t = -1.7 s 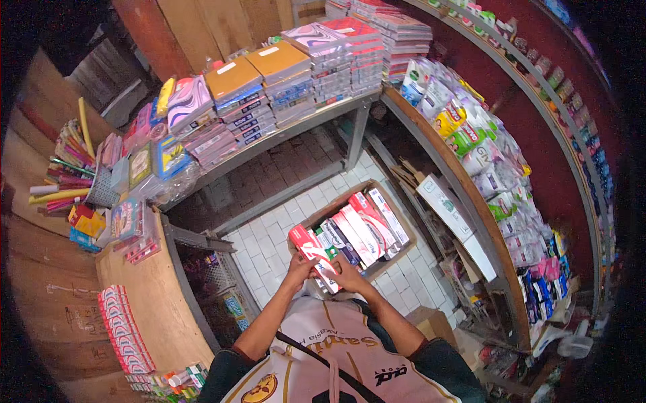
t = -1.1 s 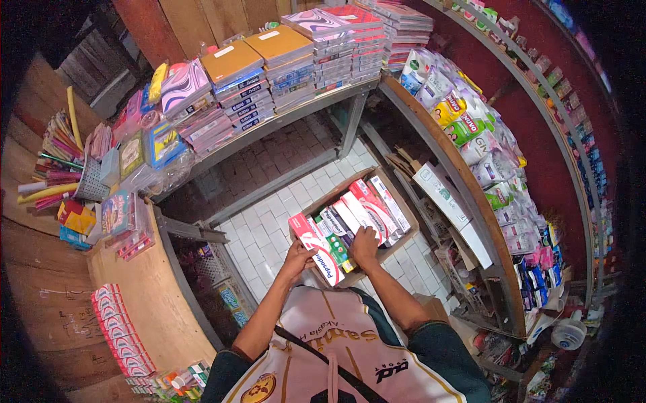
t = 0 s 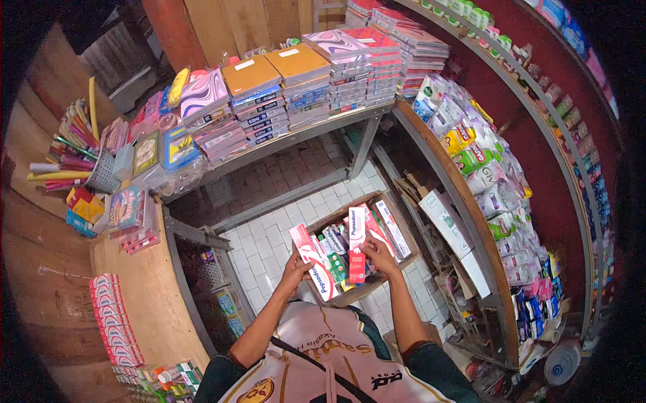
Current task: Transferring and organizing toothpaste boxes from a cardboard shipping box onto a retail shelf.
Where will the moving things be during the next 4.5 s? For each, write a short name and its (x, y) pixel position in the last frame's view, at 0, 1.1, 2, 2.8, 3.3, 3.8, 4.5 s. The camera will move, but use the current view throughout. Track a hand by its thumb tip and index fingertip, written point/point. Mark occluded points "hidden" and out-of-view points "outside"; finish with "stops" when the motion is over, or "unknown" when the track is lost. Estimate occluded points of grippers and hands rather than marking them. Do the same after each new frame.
red and white Pepsodent toothpaste box: (314, 262) (230, 288) (161, 297) (149, 282) (142, 277) stops
red and white Pepsodent toothpaste box: (357, 244) (235, 277) (142, 278) (119, 273) (104, 265) (113, 272) (107, 268)
left hand: (314, 262)/(308, 250) (230, 284)/(230, 277) (160, 287)/(158, 289) (158, 274)/(144, 289) (141, 258)/(136, 262) (143, 262)/(131, 261) (126, 261)/(129, 261)
right hand: (360, 248)/(359, 241) (243, 279)/(239, 270) (147, 275)/(148, 274) (120, 278)/(122, 277) (108, 268)/(111, 269) (119, 274)/(121, 271) (114, 272)/(116, 270)

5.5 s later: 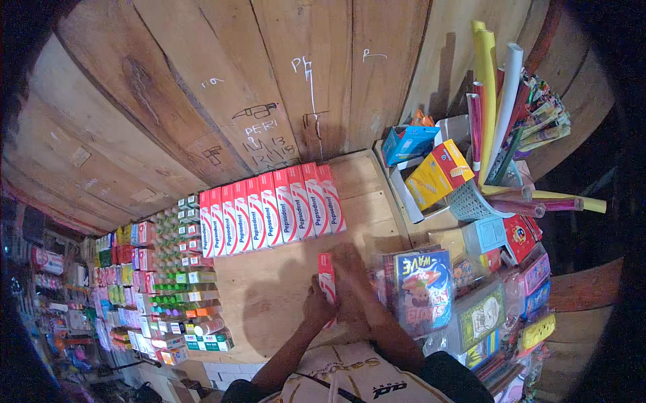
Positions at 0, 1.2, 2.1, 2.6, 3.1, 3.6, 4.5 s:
red and white Pepsodent toothpaste box: (327, 287) (338, 195) (335, 194) (329, 197) (337, 198) stops
left hand: (338, 298)/(315, 274) (345, 237)/(345, 229) (336, 237)/(335, 223) (332, 238)/(336, 229) (314, 270)/(326, 263) (295, 303)/(307, 300) outside
right hand: (331, 256)/(339, 246) (338, 184)/(338, 186) (332, 183)/(331, 189) (329, 187)/(329, 189) (335, 204)/(340, 205) (324, 275)/(320, 271) outside

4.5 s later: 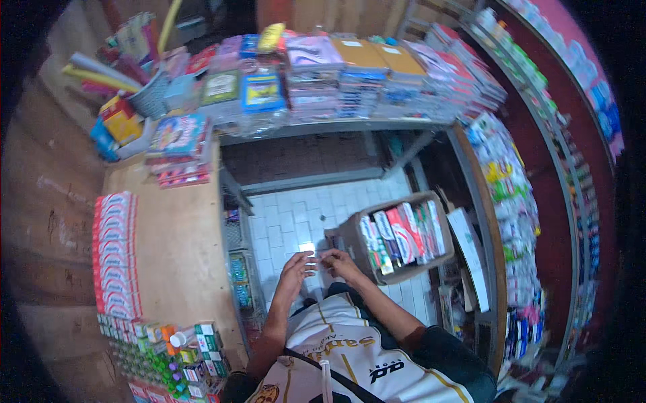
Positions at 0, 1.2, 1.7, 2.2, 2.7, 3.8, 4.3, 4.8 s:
red and white Pepsodent toothpaste box: (400, 236) (403, 233) (402, 242) (392, 244) (387, 244) (312, 268) (234, 281) (184, 246)
red and white Pepsodent toothpaste box: (411, 231) (411, 231) (411, 231) (406, 227) (400, 230) (334, 264) (255, 270) (196, 229)
left hand: (306, 258)/(313, 253) (389, 260)/(386, 264) (395, 248)/(390, 248) (386, 250)/(384, 246) (384, 252)/(382, 246) (326, 267)/(320, 258) (252, 272)/(242, 268) (194, 237)/(193, 234)
right hand: (325, 259)/(322, 258) (395, 258)/(406, 237) (395, 260)/(403, 253) (403, 242)/(416, 231) (404, 236)/(407, 227) (334, 271)/(329, 256) (262, 285)/(253, 261) (207, 243)/(196, 228)

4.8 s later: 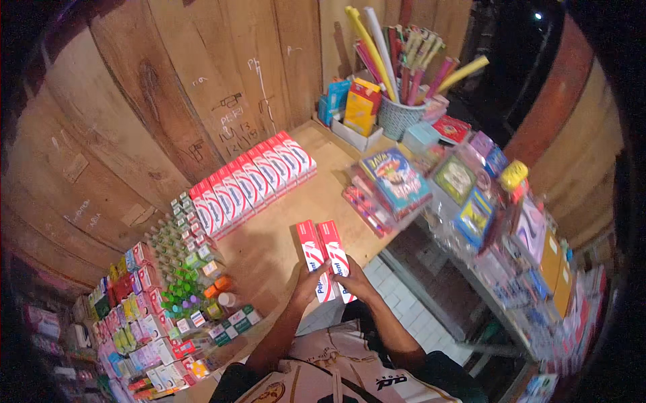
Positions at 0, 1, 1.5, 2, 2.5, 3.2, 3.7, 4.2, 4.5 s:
red and white Pepsodent toothpaste box: (316, 261) (319, 222) (326, 226) (326, 226) (326, 226) (328, 223) (320, 202) (320, 155) (308, 158)
red and white Pepsodent toothpaste box: (337, 261) (309, 152) (304, 159) (303, 155) (302, 156) (303, 159) (307, 145) (307, 145) hidden
left hand: (329, 262)/(329, 256) (326, 227)/(310, 225) (329, 186)/(326, 185) (323, 181)/(322, 178) (327, 191)/(323, 183) (328, 209)/(312, 207) (337, 213)/(318, 202) (336, 177)/(333, 181) (319, 177)/(320, 173)
right hand: (332, 277)/(336, 255) (303, 158)/(307, 156) (302, 166)/(307, 153) (302, 160)/(304, 152) (302, 161)/(305, 153) (303, 160)/(306, 154) (329, 182)/(327, 171) (316, 149)/(315, 149) (302, 151)/(303, 152)

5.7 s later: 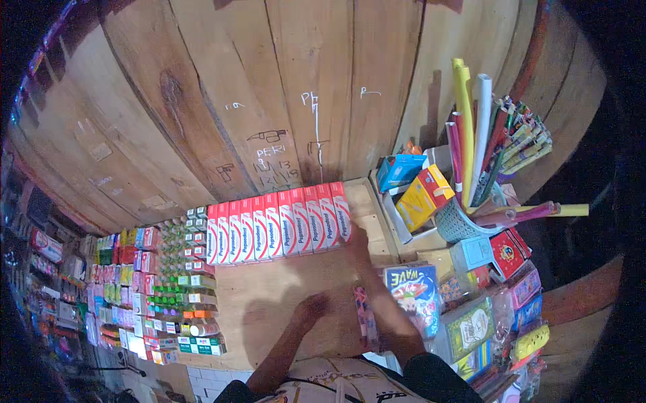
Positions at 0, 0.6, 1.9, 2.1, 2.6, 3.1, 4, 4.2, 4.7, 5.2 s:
left hand: (324, 303)/(327, 296) (306, 333)/(312, 330) outside outside outside outside outside outside outside outside
right hand: (341, 237)/(349, 226) (315, 330)/(314, 325) outside outside outside outside outside outside outside outside

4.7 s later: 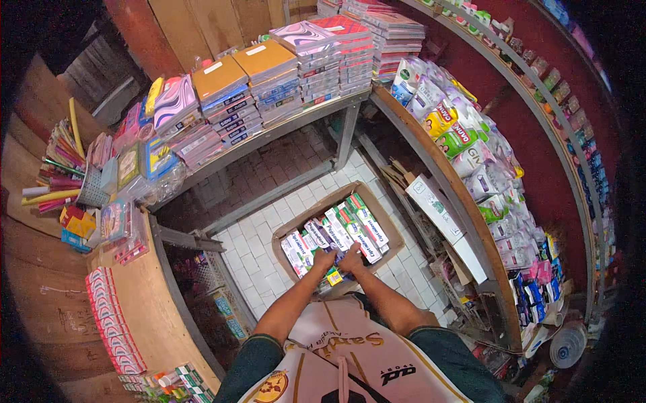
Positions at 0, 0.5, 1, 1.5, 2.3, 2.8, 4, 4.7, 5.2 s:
white and purple Pepsodent toothpaste box: (321, 243) (322, 241) (315, 245) (292, 271) (189, 319) (150, 316) (118, 281) (122, 288) (105, 276)
white and blue Pepsodent toothpaste box: (333, 241) (334, 240) (330, 244) (311, 265) (198, 309) (154, 307) (109, 268) (106, 280) (104, 266)
left hand: (338, 249)/(333, 254) (340, 251)/(329, 255) (322, 254)/(323, 254) (312, 288)/(305, 272) (202, 313)/(194, 307) (157, 308)/(153, 307) (126, 274)/(127, 278) (131, 280)/(133, 286) (112, 269)/(114, 273)
right hand: (335, 259)/(356, 247) (339, 272)/(352, 246) (329, 263)/(331, 256) (329, 294)/(320, 279) (213, 316)/(212, 304) (159, 309)/(158, 299) (106, 269)/(108, 266) (105, 281)/(104, 275) (100, 265)/(101, 261)

